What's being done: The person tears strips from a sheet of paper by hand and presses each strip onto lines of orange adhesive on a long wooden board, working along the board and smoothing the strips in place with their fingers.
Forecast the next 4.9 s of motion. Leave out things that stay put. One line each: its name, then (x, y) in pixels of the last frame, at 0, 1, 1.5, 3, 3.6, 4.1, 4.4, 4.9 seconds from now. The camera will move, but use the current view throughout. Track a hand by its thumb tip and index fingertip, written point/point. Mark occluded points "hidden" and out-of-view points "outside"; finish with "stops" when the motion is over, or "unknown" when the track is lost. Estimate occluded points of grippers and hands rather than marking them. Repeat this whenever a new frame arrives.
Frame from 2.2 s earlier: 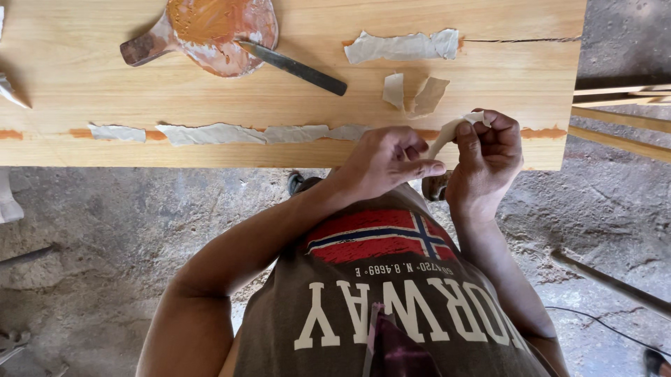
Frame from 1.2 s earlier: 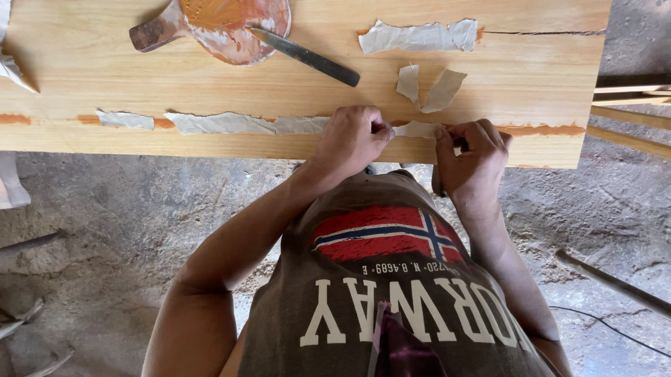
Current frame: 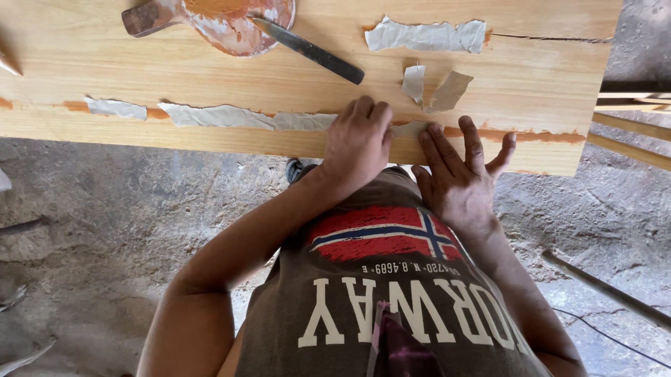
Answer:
long torn paper strip: (409, 130) (438, 134) stops
wide beige paper scrap: (450, 91) (461, 102) (500, 120) (459, 137) (452, 128) (466, 128) (467, 124) (467, 118)
small white paper scrap: (414, 83) (450, 99) (468, 135) hidden hidden hidden hidden hidden
left hand: (390, 130)/(383, 119) (446, 102)/(443, 96) (491, 114)/(484, 110) (437, 107)/(426, 107) (428, 159)/(443, 136) (420, 164)/(440, 136) (424, 162)/(441, 135) (426, 153)/(444, 122)
right hand: (414, 162)/(426, 133) (453, 103)/(460, 102) (495, 109)/(507, 125) (480, 129)/(488, 130) (463, 126)/(472, 129) (437, 172)/(452, 130) (441, 164)/(458, 125) (448, 150)/(472, 118)

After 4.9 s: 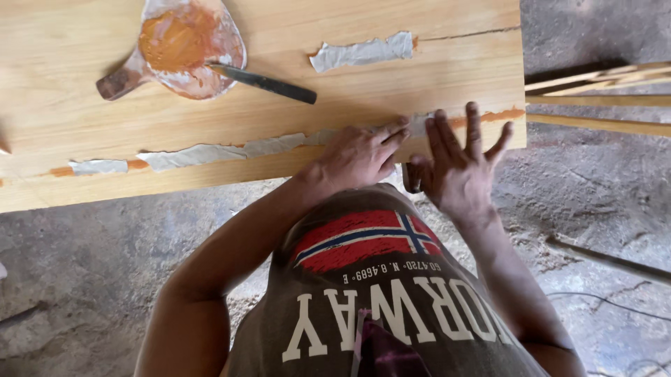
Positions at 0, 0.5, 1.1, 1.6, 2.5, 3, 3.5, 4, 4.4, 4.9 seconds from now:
small white paper scrap: hidden (395, 103) (452, 122) (441, 126) (447, 134) (451, 138) (456, 136) hidden hidden hidden
left hand: (394, 163)/(403, 132) (364, 92)/(411, 76) (423, 124)/(424, 116) (415, 154)/(433, 131) (418, 175)/(424, 150) (423, 178)/(434, 146) (444, 179)/(449, 144) (444, 188)/(440, 153) (439, 189)/(462, 141) (331, 152)/(310, 111)
right hand: (412, 157)/(428, 124) (386, 173)/(417, 134) (472, 125)/(477, 126) (446, 124)/(452, 122) (428, 160)/(435, 134) (475, 150)/(480, 141) (472, 139)/(473, 143) (635, 222)/(649, 215) (507, 179)/(525, 157) (407, 164)/(421, 125)

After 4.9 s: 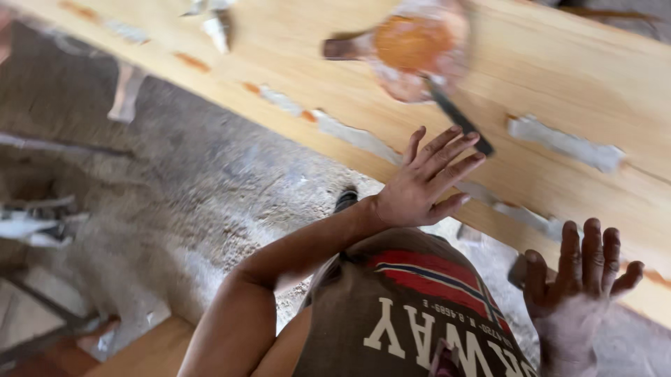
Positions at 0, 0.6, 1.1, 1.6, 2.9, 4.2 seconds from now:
crumpled paper sheet: (208, 5) outside outside outside outside outside
twisted paper strip: hidden hidden outside outside (233, 28) (125, 13)
left hand: (467, 197)/(481, 155) outside outside outside (239, 52)/(254, 63) (161, 69)/(152, 47)
right hand: (531, 252)/(567, 227) (365, 152)/(364, 117) outside outside (256, 25)/(255, 17) (141, 19)/(145, 18)

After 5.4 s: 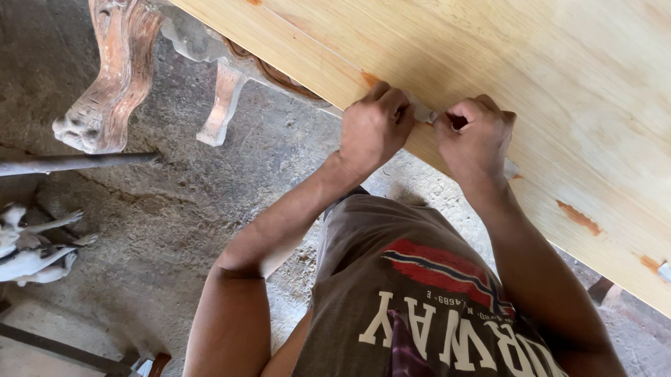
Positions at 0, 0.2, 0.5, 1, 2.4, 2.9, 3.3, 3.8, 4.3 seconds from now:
short torn paper strip: hidden hidden hidden hidden (542, 226) (670, 347) outside outside outside
left hand: (411, 108)/(403, 108) (411, 107)/(401, 108) (413, 108)/(401, 107) (388, 139)/(415, 103) (545, 248)/(567, 196) (659, 339)/(656, 333) outside outside outside
right hand: (438, 116)/(449, 123) (436, 117)/(448, 125) (437, 118)/(450, 126) (403, 161)/(427, 117) (526, 218)/(546, 213) outside outside outside outside

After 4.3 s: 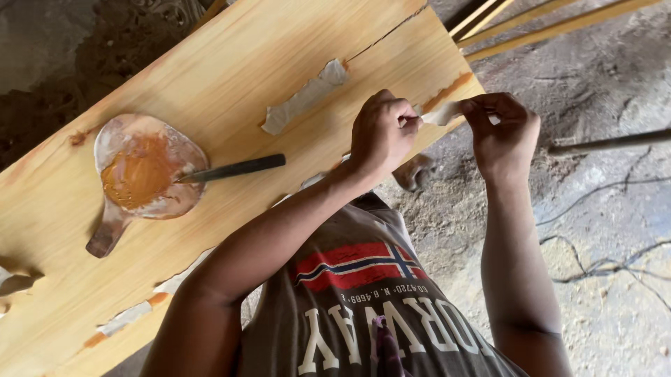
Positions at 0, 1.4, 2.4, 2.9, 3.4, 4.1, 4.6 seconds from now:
crumpled paper sheet: (13, 283) (13, 283) (13, 283) (13, 283) (13, 283) outside (2, 268)
short torn paper strip: (439, 113) (431, 105) (446, 95) hidden hidden hidden hidden
left hand: (417, 121)/(409, 122) (404, 125)/(400, 125) (433, 161)/(418, 111) (115, 247)/(113, 257) outside outside (14, 265)/(17, 262)
right hand: (465, 104)/(470, 103) (428, 139)/(427, 111) (433, 131)/(432, 100) (370, 161)/(369, 156) (206, 219)/(203, 218) (54, 262)/(13, 234) (29, 256)/outside

